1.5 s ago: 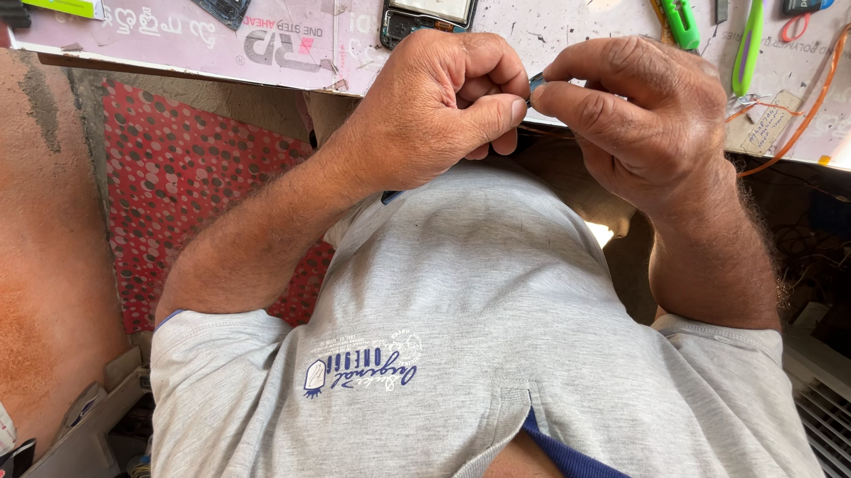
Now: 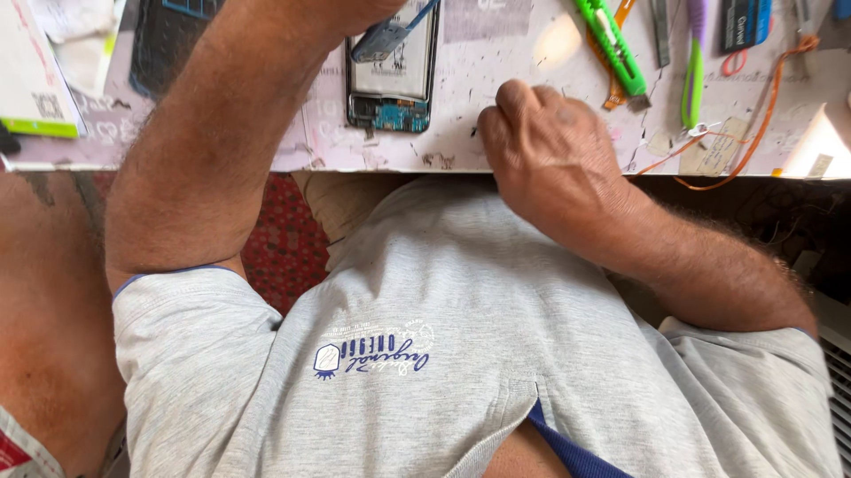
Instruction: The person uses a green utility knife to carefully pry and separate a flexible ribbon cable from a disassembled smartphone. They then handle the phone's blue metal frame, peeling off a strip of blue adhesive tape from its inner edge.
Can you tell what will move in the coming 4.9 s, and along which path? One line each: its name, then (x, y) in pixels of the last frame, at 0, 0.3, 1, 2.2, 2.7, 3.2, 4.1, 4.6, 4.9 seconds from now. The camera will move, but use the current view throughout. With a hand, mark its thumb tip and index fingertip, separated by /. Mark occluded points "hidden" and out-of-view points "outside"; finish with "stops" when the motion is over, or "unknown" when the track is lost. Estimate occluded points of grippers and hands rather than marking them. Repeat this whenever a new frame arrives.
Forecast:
right hand: (501, 134)/(507, 125) (541, 39)/(553, 39) outside outside outside outside outside outside outside

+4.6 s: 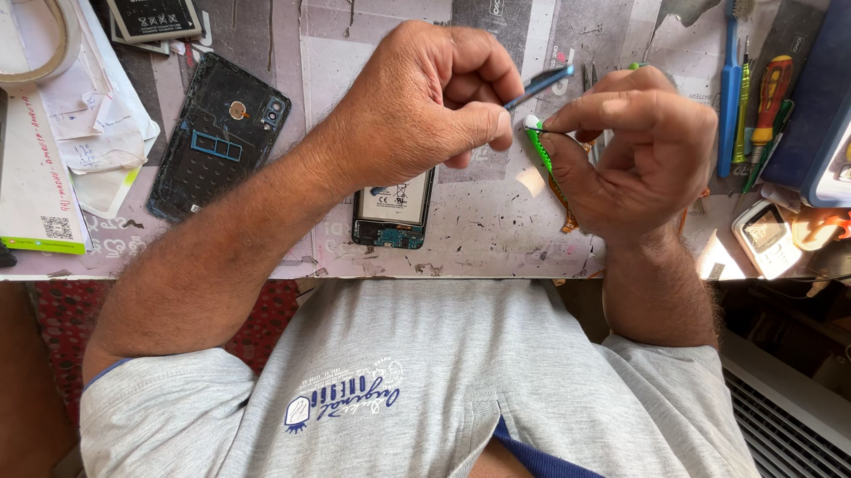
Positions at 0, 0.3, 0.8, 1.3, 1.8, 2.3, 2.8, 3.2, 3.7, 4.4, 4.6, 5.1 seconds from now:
blue phone frame: (516, 101) (517, 93) (516, 132) (512, 132) (512, 133) (524, 117) (515, 132) (519, 122) (514, 79) (521, 74) (525, 72) (524, 81)
small thin blue strip: (536, 129) (540, 120) hidden hidden hidden hidden hidden (543, 119) (546, 116) (524, 126) (529, 125) (521, 140)
left hand: (509, 124)/(517, 108) (510, 111)/(516, 99) (494, 137)/(510, 137) (498, 134)/(511, 135) (503, 138)/(512, 137) (510, 136)/(505, 145) (502, 134)/(504, 141) (495, 129)/(506, 132) (509, 113)/(515, 80) (516, 114)/(527, 71) (521, 109)/(527, 75) (517, 118)/(532, 78)
right hand: (539, 136)/(602, 99) (552, 126)/(618, 84) (533, 133)/(578, 121) (523, 143)/(565, 126) (516, 137)/(560, 128) (516, 138)/(550, 140) (520, 135)/(572, 125) (555, 129)/(623, 89) (577, 119)/(615, 75) (551, 122)/(592, 79) (554, 126)/(602, 89) (532, 141)/(558, 117)

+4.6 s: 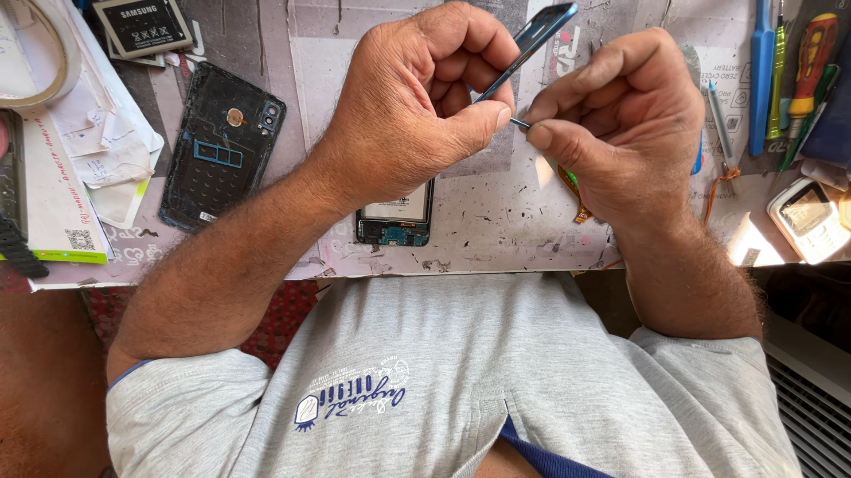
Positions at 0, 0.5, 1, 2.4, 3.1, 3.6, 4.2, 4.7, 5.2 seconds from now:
blue phone frame: (508, 70) (506, 80) (510, 74) (463, 166) (520, 196) (499, 222) (506, 217) (529, 148) (520, 170)
small thin blue strip: (520, 123) (513, 140) (521, 132) hidden (526, 209) (529, 232) (561, 187) (553, 144) (539, 145)
left hand: (508, 108)/(510, 74) (503, 118)/(515, 76) (508, 112)/(515, 78) (473, 196)/(482, 183) (515, 205)/(512, 161) (532, 197)/(530, 155) (565, 198)/(567, 157) (519, 171)/(540, 152) (507, 185)/(527, 169)
right hand: (546, 123)/(593, 80) (526, 140)/(549, 114) (531, 149)/(546, 120) (584, 211)/(614, 155) (532, 222)/(572, 163) (530, 224)/(554, 227) (544, 213)/(548, 233) (570, 124)/(585, 128) (547, 173)/(559, 148)

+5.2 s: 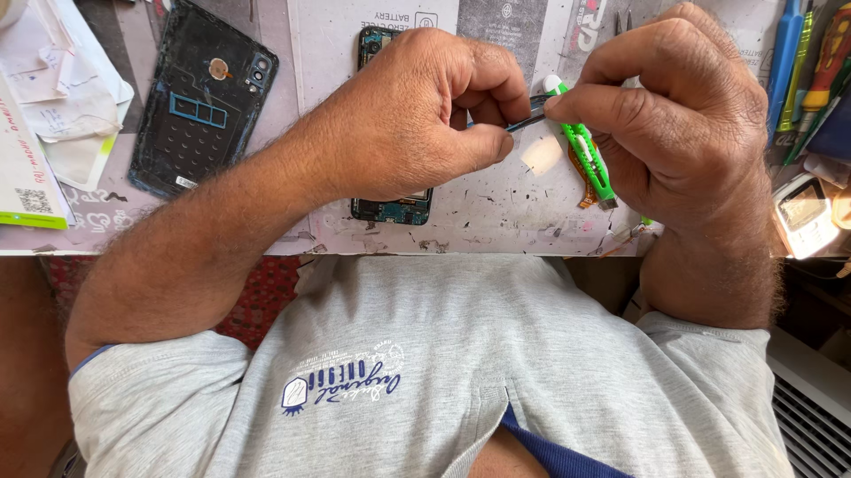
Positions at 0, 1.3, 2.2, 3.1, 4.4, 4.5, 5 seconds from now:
blue phone frame: (519, 125) (512, 129) (508, 135) (522, 108) (509, 118) (510, 118) (512, 126)
small thin blue strip: (540, 100) hidden hidden (519, 125) hidden hidden hidden
left hand: (505, 140)/(525, 125) (504, 155)/(512, 131) (501, 162)/(513, 139) (515, 145)/(503, 143) (506, 140)/(495, 140) (504, 139)/(494, 142) (502, 146)/(493, 144)
right hand: (545, 130)/(560, 102) (539, 119)/(555, 107) (532, 131)/(541, 120) (512, 142)/(536, 118) (525, 147)/(529, 121) (520, 143)/(526, 120) (517, 135)/(533, 115)

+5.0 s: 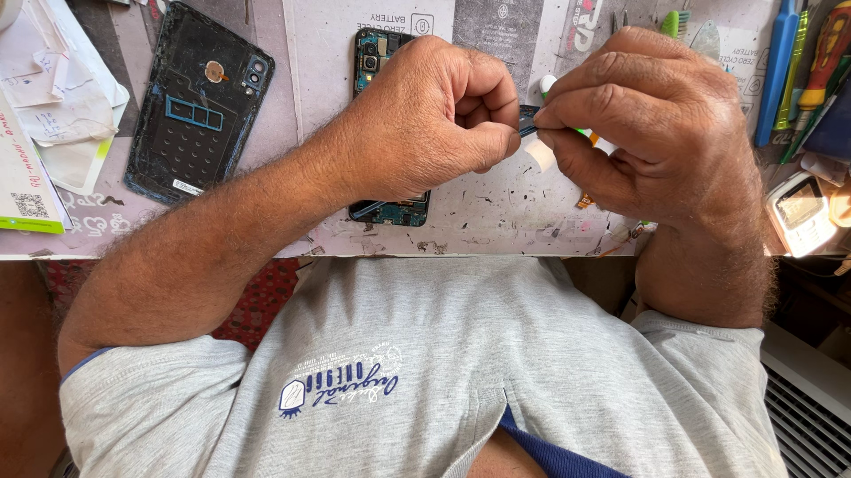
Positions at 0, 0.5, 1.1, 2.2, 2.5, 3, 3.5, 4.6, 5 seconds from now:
blue phone frame: (525, 125) (523, 128) (533, 115) (541, 110) outside (536, 43) (546, 94) (530, 77) (528, 79)
left hand: (514, 146)/(505, 143) (513, 149)/(505, 147) (520, 119)/(532, 124) (532, 119)/(532, 117) (514, 17)/(545, 12) (504, 94)/(522, 88) (533, 123)/(522, 131) (517, 95)/(507, 105) (511, 98)/(501, 104)
right hand: (530, 134)/(548, 115) (524, 140)/(549, 119) (549, 127)/(555, 110) (549, 128)/(568, 119) (550, 18)/outside (518, 91)/(549, 64) (539, 142)/(557, 119) (523, 94)/(558, 81) (536, 76)/(559, 68)

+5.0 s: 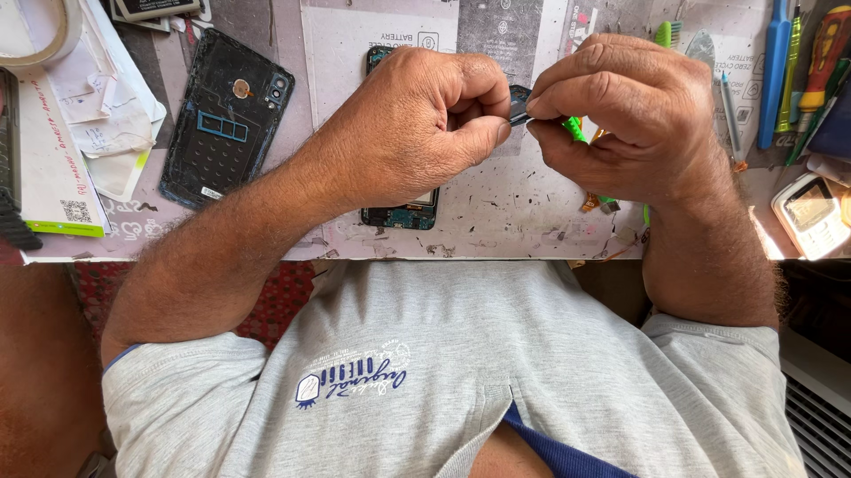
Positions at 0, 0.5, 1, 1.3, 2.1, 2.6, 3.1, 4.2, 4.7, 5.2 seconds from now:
blue phone frame: (516, 114) (518, 115) (516, 119) (517, 121) (503, 137) stops
left hand: (502, 131)/(493, 137) (504, 130)/(493, 138) (505, 138)/(495, 138) (504, 139)/(496, 138) (485, 150)/(497, 139) (490, 153)/(497, 145) (489, 153)/(495, 142) (488, 152)/(495, 144) (502, 148)/(496, 144) (497, 147)/(492, 143)
right hand: (524, 111)/(543, 103) (526, 128)/(537, 106) (525, 130)/(537, 110) (527, 126)/(536, 110) (528, 129)/(539, 111) (527, 131)/(533, 110) (523, 128)/(538, 122) (517, 127)/(531, 123) (516, 130)/(534, 119) (524, 127)/(537, 118)

